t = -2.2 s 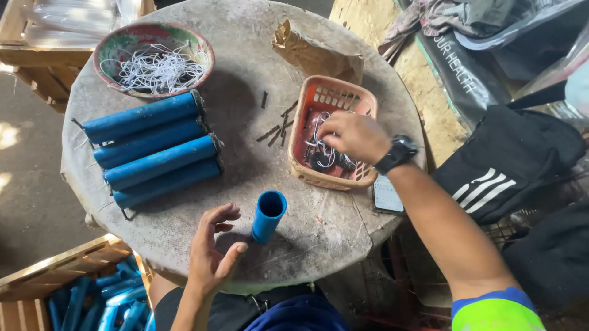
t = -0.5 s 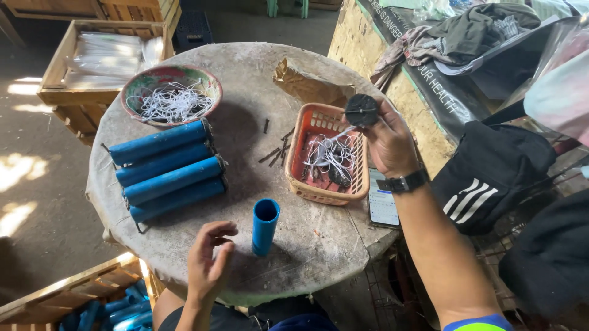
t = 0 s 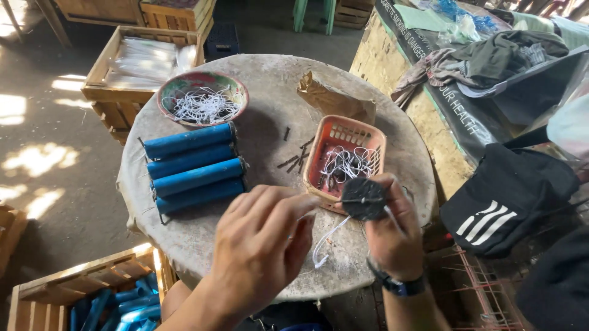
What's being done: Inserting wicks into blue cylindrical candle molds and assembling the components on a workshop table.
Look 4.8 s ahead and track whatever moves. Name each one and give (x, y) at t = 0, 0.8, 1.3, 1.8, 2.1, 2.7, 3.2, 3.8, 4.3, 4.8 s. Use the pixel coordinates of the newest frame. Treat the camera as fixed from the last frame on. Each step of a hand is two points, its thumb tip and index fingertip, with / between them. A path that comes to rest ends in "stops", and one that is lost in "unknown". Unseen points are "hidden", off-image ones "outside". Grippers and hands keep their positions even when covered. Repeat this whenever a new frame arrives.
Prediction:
black round mold cap with white wick: (364, 199) (328, 227) (319, 234) (321, 250) (301, 173) (292, 132) (293, 193) (287, 206) (287, 214) (285, 207)
left hand: (313, 216)/(314, 205) (308, 234)/(294, 237) (326, 264)/(311, 200) (336, 270)/(319, 224) (313, 196)/(297, 154) (315, 157)/(286, 112) (308, 224)/(295, 176) (295, 231)/(288, 191) (298, 238)/(281, 205) (291, 233)/(287, 194)
right hand: (372, 203)/(362, 197) (336, 228)/(328, 222) (328, 234)/(321, 231) (331, 251)/(330, 249) (318, 207)/(303, 179) (291, 198)/(297, 192) (294, 255)/(297, 255) (281, 257)/(287, 254) (280, 253)/(291, 249) (276, 251)/(286, 248)

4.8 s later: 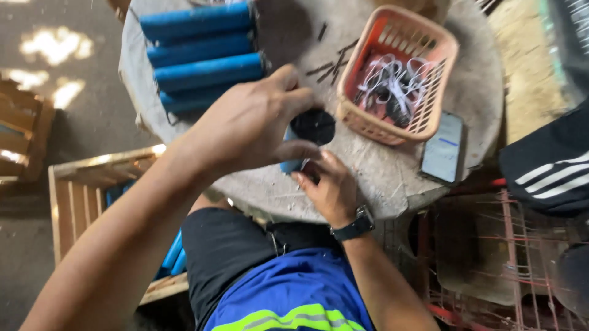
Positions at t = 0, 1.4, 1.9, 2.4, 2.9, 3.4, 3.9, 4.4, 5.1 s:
black round mold cap with white wick: (313, 126) hidden (300, 47) (311, 89) (293, 102) (289, 115) (295, 118) (305, 116) (310, 116)
right hand: (295, 175)/(306, 174) (300, 135)/(304, 130) (301, 155)/(311, 144) (296, 162)/(295, 116) (322, 131)/(323, 113) (304, 126)/(312, 135) (306, 136)/(315, 125) (305, 139)/(324, 114) (304, 141)/(312, 107)

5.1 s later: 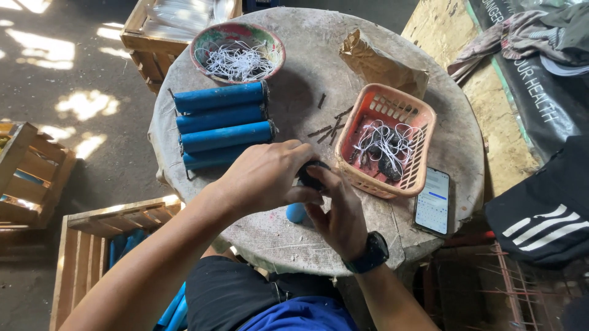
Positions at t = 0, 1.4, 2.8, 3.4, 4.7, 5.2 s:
blue cylindrical candle mold: (298, 204) (375, 180) (306, 213) (308, 218) hidden (491, 248)
black round mold cap with white wick: (313, 175) (407, 158) (286, 235) hidden hidden (413, 270)
left hand: (320, 197)/(314, 158) (342, 221)/(329, 212) (310, 186)/(311, 184) (315, 186)/(314, 186) (158, 319)/(160, 321) (179, 294)/(183, 298)
right hand: (307, 194)/(314, 167) (412, 167)/(397, 149) (316, 200)/(317, 190) (313, 200)/(312, 197) unknown

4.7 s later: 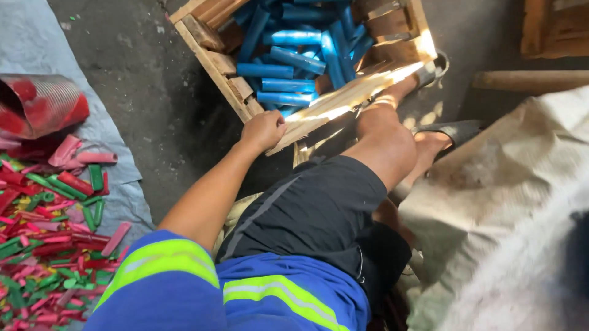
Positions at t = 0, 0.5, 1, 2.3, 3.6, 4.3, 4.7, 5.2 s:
left hand: (286, 126)/(282, 124) (306, 116)/(301, 117) (504, 145)/(552, 144) outside outside outside outside outside

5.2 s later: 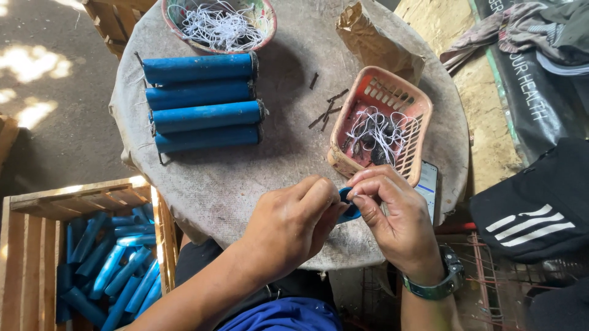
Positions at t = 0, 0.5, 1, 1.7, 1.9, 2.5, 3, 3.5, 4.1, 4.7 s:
left hand: (343, 204)/(323, 210) (337, 194)/(324, 199) (338, 200)/(324, 208) (345, 205)/(333, 210) (343, 205)/(331, 210) (339, 206)/(330, 207) (340, 206)/(325, 211) (334, 192)/(322, 201) (339, 193)/(324, 202) (339, 195)/(322, 205)
right hand: (355, 195)/(352, 199) (344, 195)/(341, 194) (349, 205)/(348, 201) (364, 211)/(357, 209) (364, 212)/(355, 209) (363, 212)/(349, 199) (350, 208)/(350, 202) (353, 192)/(348, 189) (363, 201)/(350, 191) (353, 213)/(355, 203)

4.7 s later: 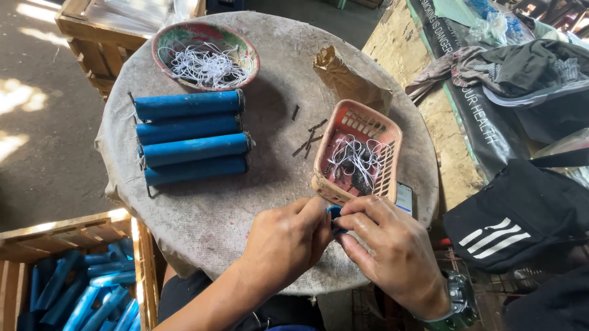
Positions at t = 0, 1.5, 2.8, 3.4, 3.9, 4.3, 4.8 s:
blue cylindrical candle mold: (334, 219) (336, 238) (341, 238) (342, 242) (342, 230) (340, 229) (349, 231)
left hand: (326, 218)/(311, 228) (333, 218)/(319, 227) (336, 233)/(320, 242) (331, 234)/(318, 237) (333, 229)/(319, 235) (330, 225)/(313, 239) (344, 222)/(328, 234)
right hand: (340, 234)/(341, 224) (338, 229)/(337, 226) (348, 244)/(343, 240) (351, 240)/(342, 231) (349, 228)/(344, 224) (348, 224)/(348, 221) (356, 229)/(354, 226)

